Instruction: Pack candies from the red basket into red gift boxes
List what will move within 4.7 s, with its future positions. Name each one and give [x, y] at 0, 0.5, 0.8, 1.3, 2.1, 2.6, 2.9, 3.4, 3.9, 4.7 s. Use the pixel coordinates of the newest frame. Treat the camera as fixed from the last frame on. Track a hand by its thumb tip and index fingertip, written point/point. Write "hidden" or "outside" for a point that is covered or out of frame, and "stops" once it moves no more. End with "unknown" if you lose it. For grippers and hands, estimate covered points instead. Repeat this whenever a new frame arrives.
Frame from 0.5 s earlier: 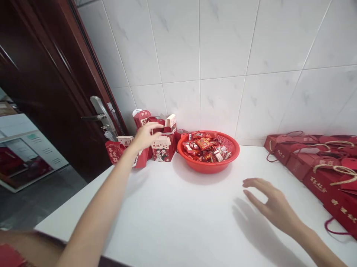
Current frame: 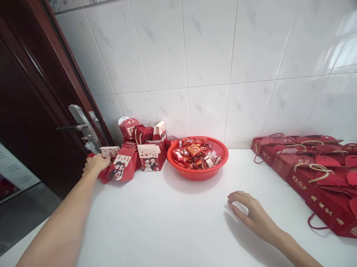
red floral gift box with gold characters: [102, 170] [87, 155] [129, 141] [206, 195] [205, 196] [205, 199] stops
bunch of red wrapped candies: hidden hidden hidden hidden hidden hidden hidden [208, 151] [207, 146] [219, 141]
left hand: [115, 153]/[109, 163] [72, 151]/[70, 152] [106, 131]/[111, 128] [198, 169]/[207, 170] [197, 174]/[202, 164] [202, 163]/[202, 159] [209, 167]/[208, 163] [209, 155]/[207, 155] [202, 143]/[201, 141] [211, 162]/[206, 163]
right hand: [231, 203]/[228, 207] [231, 204]/[229, 208] [229, 200]/[226, 205] [235, 190]/[234, 195] [213, 156]/[213, 166] [212, 145]/[212, 149] [210, 148]/[209, 149] [208, 150]/[209, 147] [212, 141]/[212, 144] [216, 140]/[217, 140]

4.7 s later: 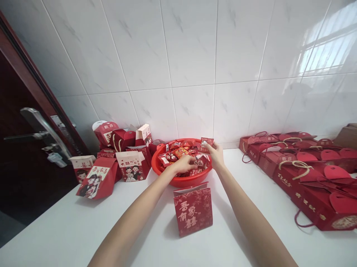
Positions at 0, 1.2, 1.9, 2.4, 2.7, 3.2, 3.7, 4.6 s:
bunch of red wrapped candies: [206, 145] [198, 147] [200, 148] [202, 147] [202, 147] [202, 148] [200, 149] [195, 154]
left hand: [199, 167]/[194, 168] [193, 150]/[193, 149] [195, 160]/[197, 159] [188, 171]/[190, 171] [190, 172]/[191, 172] [194, 150]/[192, 151] [193, 147]/[191, 143] [180, 169]/[175, 155]
right hand: [204, 143]/[205, 143] [199, 147]/[199, 144] [196, 147]/[197, 145] [199, 145]/[200, 144] [199, 145]/[200, 144] [200, 147]/[202, 145] [198, 148]/[199, 145] [194, 159]/[190, 155]

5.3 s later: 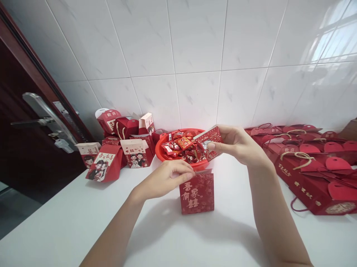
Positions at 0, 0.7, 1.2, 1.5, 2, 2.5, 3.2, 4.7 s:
red floral gift box with gold characters: [197, 192] [195, 196] [195, 196] [195, 196] [195, 193] [196, 193] [194, 194] [198, 183]
bunch of red wrapped candies: [208, 142] [196, 164] [196, 167] [194, 173] hidden hidden hidden hidden
left hand: [194, 175]/[195, 181] [193, 188]/[197, 172] [192, 188]/[196, 174] [192, 188]/[195, 173] [192, 187]/[193, 168] [192, 187]/[194, 168] [192, 186]/[194, 167] [189, 167]/[191, 166]
right hand: [207, 146]/[203, 143] [192, 168]/[195, 170] [195, 168]/[190, 171] [196, 172]/[190, 174] [213, 174]/[208, 177] [213, 175]/[210, 180] [199, 163]/[198, 161] [206, 166]/[201, 169]

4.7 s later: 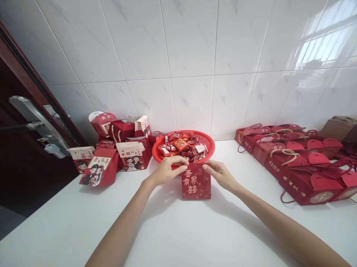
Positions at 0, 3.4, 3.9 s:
red floral gift box with gold characters: [196, 182] [100, 164] [100, 164]
red gift box with cartoon wedding couple: [99, 168] [144, 163] [200, 195]
left hand: [187, 167]/[189, 166] [125, 152]/[131, 151] [192, 168]/[197, 165]
right hand: [203, 165]/[198, 169] [216, 190]/[212, 183] [218, 182]/[211, 181]

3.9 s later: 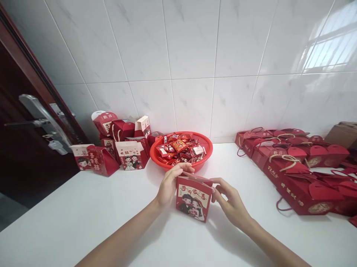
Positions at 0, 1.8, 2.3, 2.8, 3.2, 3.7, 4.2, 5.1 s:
red gift box with cartoon wedding couple: [194, 198] [189, 208] stops
right hand: [212, 186]/[206, 185] [190, 150]/[189, 150] [190, 150]/[189, 150] [188, 150]/[190, 150] [191, 149]/[190, 148] [193, 141]/[194, 142] [190, 145]/[195, 140] [196, 139]/[196, 141]

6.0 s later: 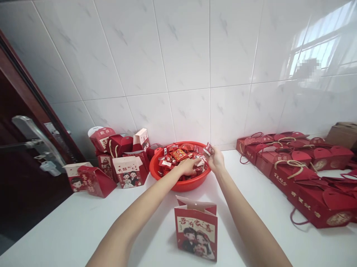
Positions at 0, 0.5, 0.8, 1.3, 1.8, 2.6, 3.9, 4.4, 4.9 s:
bunch of red wrapped candies: [208, 151] [198, 153] [194, 153] [193, 154] [192, 155] [193, 157] [204, 155] stops
left hand: [194, 173]/[202, 162] [195, 153]/[194, 148] [195, 149]/[192, 146] [191, 150]/[191, 147] [194, 155]/[193, 145] [190, 151]/[192, 145] [195, 167]/[198, 159] [192, 156]/[193, 149] [182, 168]/[185, 167]
right hand: [209, 145]/[210, 147] [205, 146]/[207, 148] [196, 150]/[196, 152] [195, 150]/[197, 153] [194, 151]/[194, 153] [196, 149]/[196, 152] [204, 145]/[206, 147] stops

